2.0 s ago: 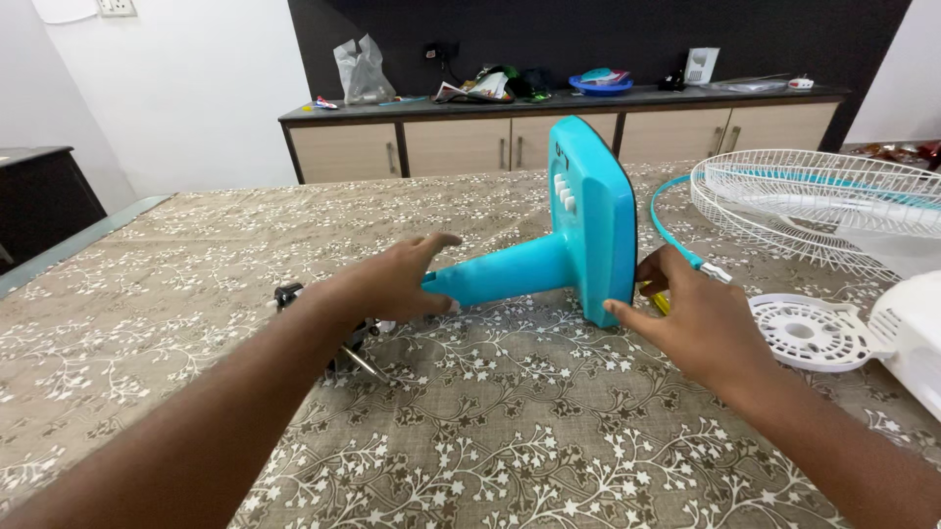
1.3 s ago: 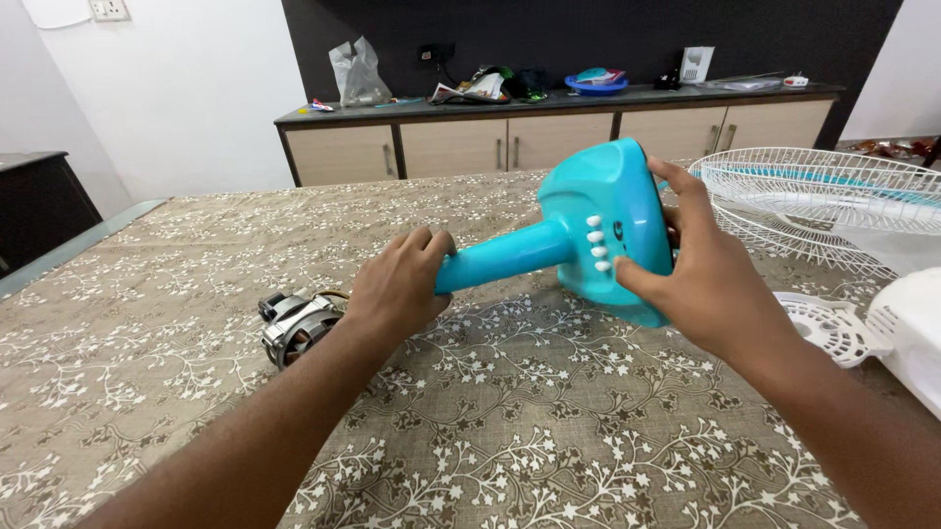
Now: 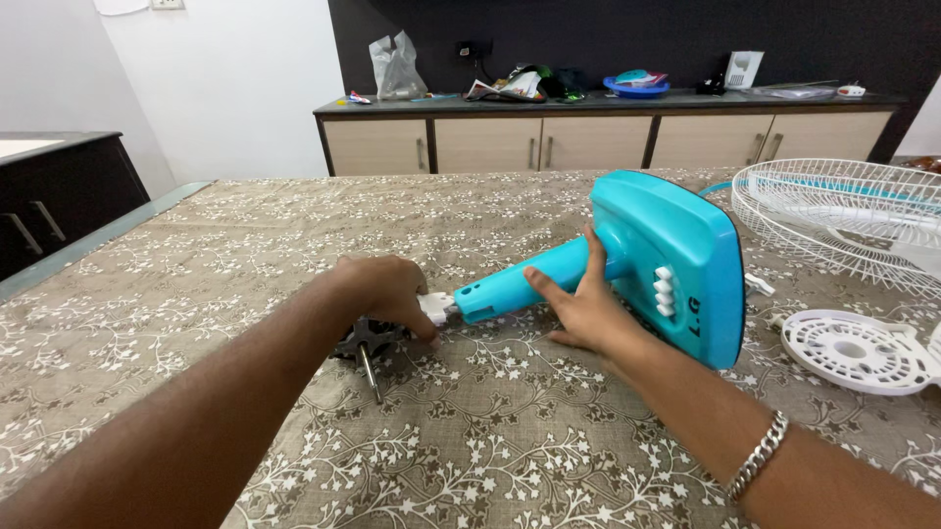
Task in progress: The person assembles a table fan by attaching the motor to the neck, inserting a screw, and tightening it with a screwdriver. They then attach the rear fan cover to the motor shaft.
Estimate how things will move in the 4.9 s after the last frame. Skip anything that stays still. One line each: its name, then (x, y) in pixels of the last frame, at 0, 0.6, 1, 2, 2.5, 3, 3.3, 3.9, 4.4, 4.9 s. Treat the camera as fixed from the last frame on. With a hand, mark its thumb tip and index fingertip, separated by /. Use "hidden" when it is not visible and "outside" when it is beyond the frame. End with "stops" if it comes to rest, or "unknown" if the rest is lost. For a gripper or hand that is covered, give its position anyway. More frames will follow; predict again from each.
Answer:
turquoise fan base with neck: (625, 262) (639, 238) (646, 236) (628, 245) (628, 239) (662, 192) (675, 193) (678, 200) (688, 222) (672, 202)
fan motor: (368, 338) (356, 359) (356, 369) (348, 363) (326, 364) (376, 367) (385, 365) (377, 355) stops
white plastic neck bracket: (437, 307) (416, 286) (424, 294) (409, 290) (392, 286) (420, 282) (431, 281) (450, 278) stops
left hand: (425, 343)/(409, 312) (433, 341)/(409, 270) (433, 347)/(415, 277) (426, 339)/(397, 269) (401, 335)/(377, 280) (440, 327)/(395, 272) (444, 325)/(410, 271) (445, 332)/(422, 259) (444, 323)/(414, 262) (445, 323)/(418, 261)
right hand: (526, 273)/(588, 231) (530, 250)/(576, 223) (531, 251)/(580, 222) (506, 259)/(553, 229) (492, 255)/(545, 222) (514, 232)/(580, 189) (510, 226)/(587, 189) (536, 223)/(607, 192) (545, 213)/(615, 199) (529, 211)/(596, 184)

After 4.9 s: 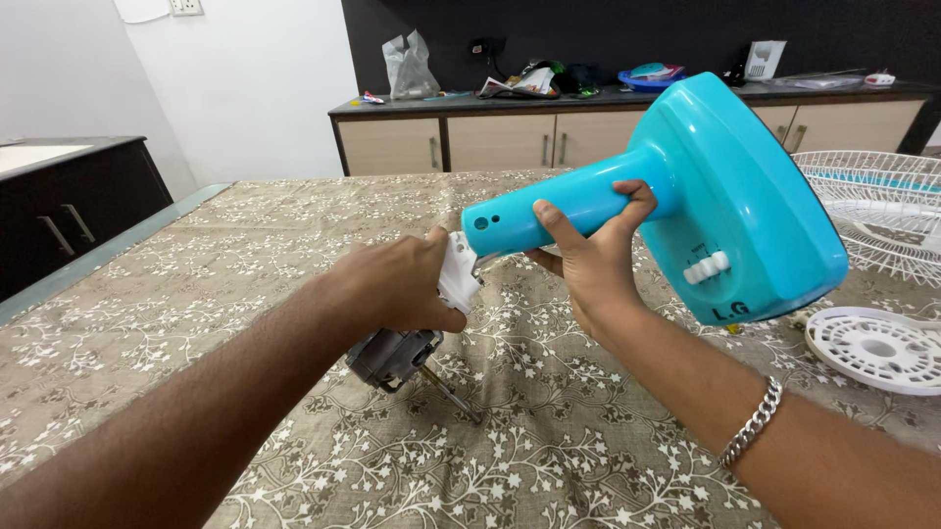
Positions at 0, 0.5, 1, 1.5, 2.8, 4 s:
turquoise fan base with neck: (688, 198) (655, 167) (620, 151) (613, 195) (667, 250) (610, 172)
white plastic neck bracket: (459, 273) (456, 294) (454, 298) (450, 313) (454, 320) hidden
left hand: (457, 323)/(429, 261) (448, 332)/(422, 265) (458, 340)/(429, 261) (481, 292)/(433, 267) (492, 303)/(462, 264) (470, 274)/(420, 246)
right hand: (542, 210)/(610, 182) (510, 228)/(570, 184) (497, 225)/(549, 168) (498, 240)/(543, 191) (779, 266)/(783, 262) (760, 189)/(754, 232)

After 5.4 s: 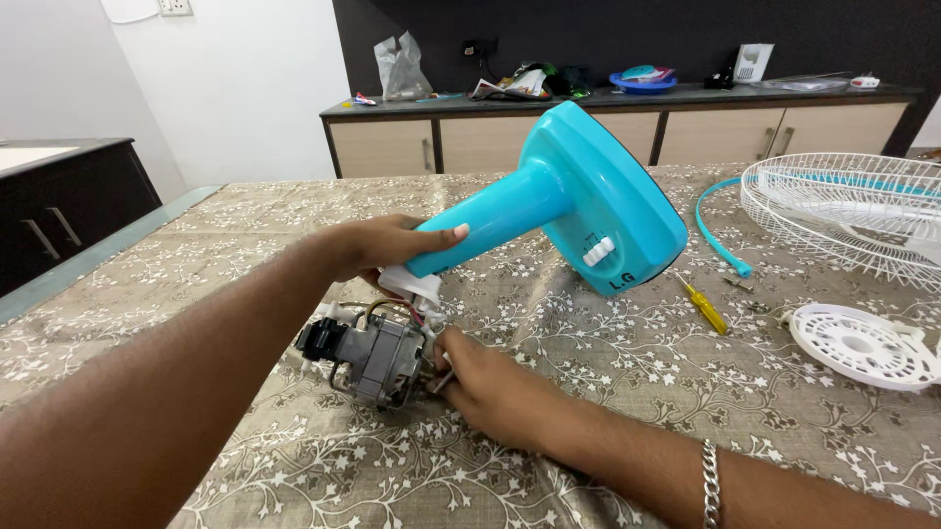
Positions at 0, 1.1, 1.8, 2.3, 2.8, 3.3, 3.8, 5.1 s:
turquoise fan base with neck: (566, 198) (507, 156) (425, 170) (414, 195) (387, 179) (393, 172) (409, 168) (411, 170)
fan motor: (370, 354) (519, 362) (557, 376) (578, 411) stops
white plastic neck bracket: (410, 284) (481, 299) (499, 310) (507, 326) (500, 327) (506, 328) (519, 327) (521, 330)
white wing screw: (444, 376) (607, 341) (631, 337) (665, 276) (523, 308) (537, 316) (544, 323) (554, 269)
left hand: (460, 236)/(431, 244) (451, 238)/(467, 253) (443, 253)/(476, 270) (451, 270)/(481, 286) (444, 275)/(468, 284) (451, 281)/(479, 286) (464, 285)/(479, 278) (465, 283)/(475, 276)
right hand: (447, 389)/(446, 364) (584, 338)/(579, 330) (616, 336)/(597, 321) (633, 291)/(638, 270) (477, 367)/(517, 284) (496, 361)/(543, 303) (498, 367)/(532, 284) (550, 268)/(529, 250)

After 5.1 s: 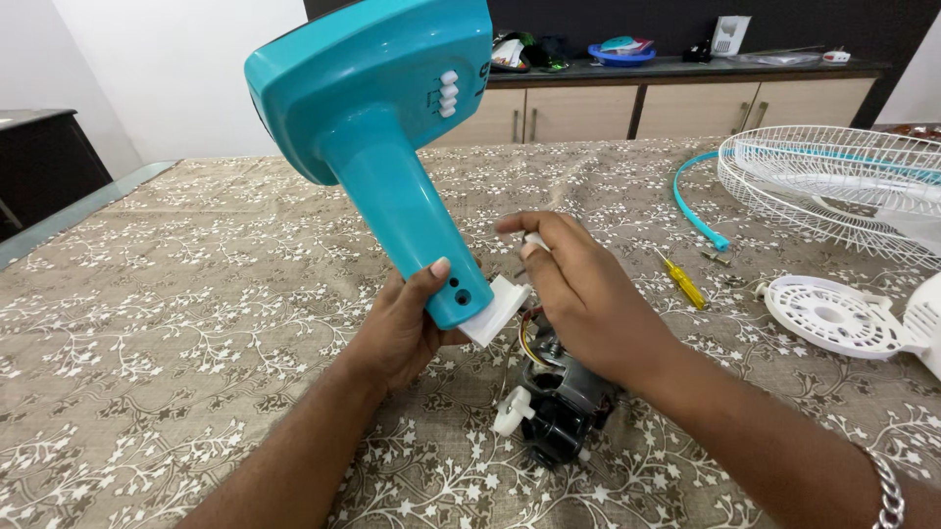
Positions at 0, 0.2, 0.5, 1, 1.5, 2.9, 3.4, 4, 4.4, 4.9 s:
white plastic neck bracket: (497, 310) (495, 311) (493, 315) (483, 323) (481, 323) (496, 300) (488, 311) (499, 297) (500, 298) (476, 326)
white wing screw: (532, 245) (506, 233) (481, 248) (459, 264) (450, 268) stops
left hand: (437, 261)/(448, 253) (438, 261)/(447, 251) (439, 259)/(452, 251) (426, 258)/(449, 251) (409, 259)/(453, 249) stops
right hand: (528, 244)/(505, 225) (501, 252)/(502, 207) (479, 269)/(477, 229) (456, 295)/(445, 254) (458, 303)/(438, 243) (449, 324)/(474, 252) (464, 305)/(507, 270) (448, 322)/(469, 247) (446, 305)/(480, 260) (487, 300)/(426, 281)

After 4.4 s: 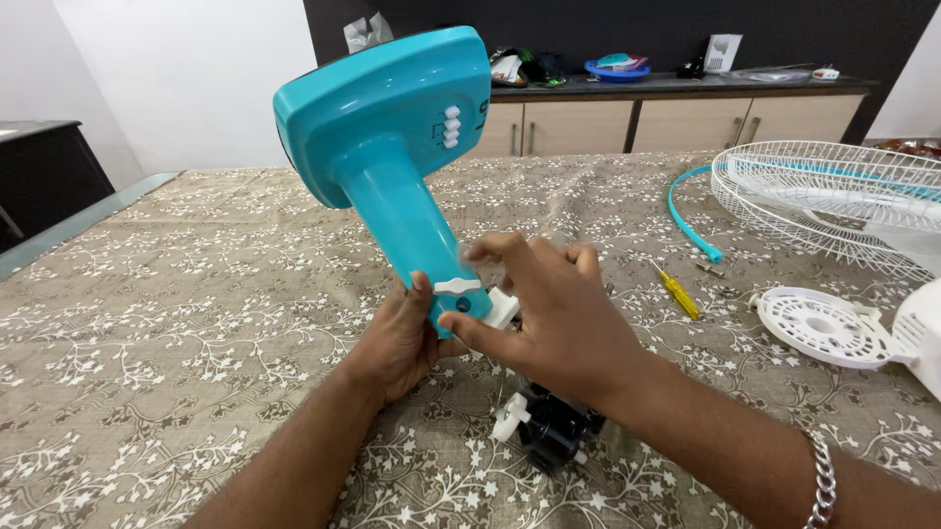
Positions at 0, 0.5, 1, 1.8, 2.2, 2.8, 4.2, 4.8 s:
turquoise fan base with neck: (387, 159) (392, 157) (390, 163) (414, 163) stops
white plastic neck bracket: (501, 309) (478, 336) (489, 335) (492, 333) (484, 343) stops
left hand: (415, 269)/(454, 271) (412, 267)/(461, 271) (414, 276)/(462, 276) (413, 277)/(469, 279) stops
right hand: (449, 315)/(482, 271) (488, 310)/(429, 291) (462, 300)/(442, 272) (465, 280)/(447, 257) (451, 302)/(436, 274) (441, 322)/(456, 278) (446, 307)/(484, 300) (462, 314)/(460, 282)

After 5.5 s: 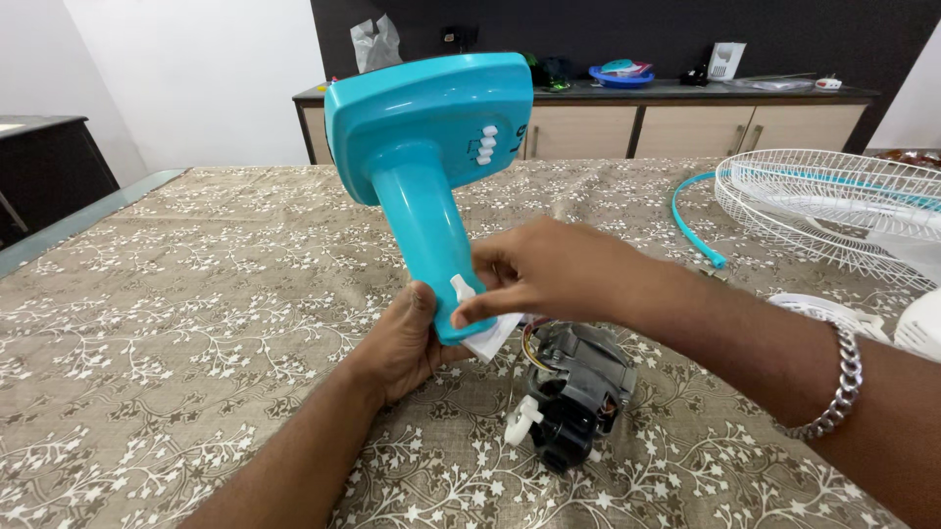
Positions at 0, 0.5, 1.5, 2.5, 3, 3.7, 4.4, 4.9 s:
turquoise fan base with neck: (422, 168) (421, 171) (421, 172) (425, 176) (427, 195) (425, 228) (428, 199) (428, 199)
white wing screw: (463, 289) (468, 298) (466, 297) (459, 296) (459, 292) (442, 310) hidden hidden
small metal bolt: (713, 275) (713, 275) hidden (706, 281) (643, 223) (541, 242) stops
left hand: (414, 285)/(471, 282) (415, 286)/(472, 280) (416, 284)/(465, 283) (411, 280)/(467, 288) (418, 274)/(466, 287) (428, 290)/(434, 318) (526, 261)/(534, 240) (532, 261)/(535, 242)
right hand: (466, 324)/(494, 299) (462, 321)/(467, 290) (533, 241)/(539, 223) (705, 287)/(708, 271) (648, 224)/(635, 224) (552, 251)/(548, 248) (560, 256)/(555, 250) (568, 246)/(551, 259)

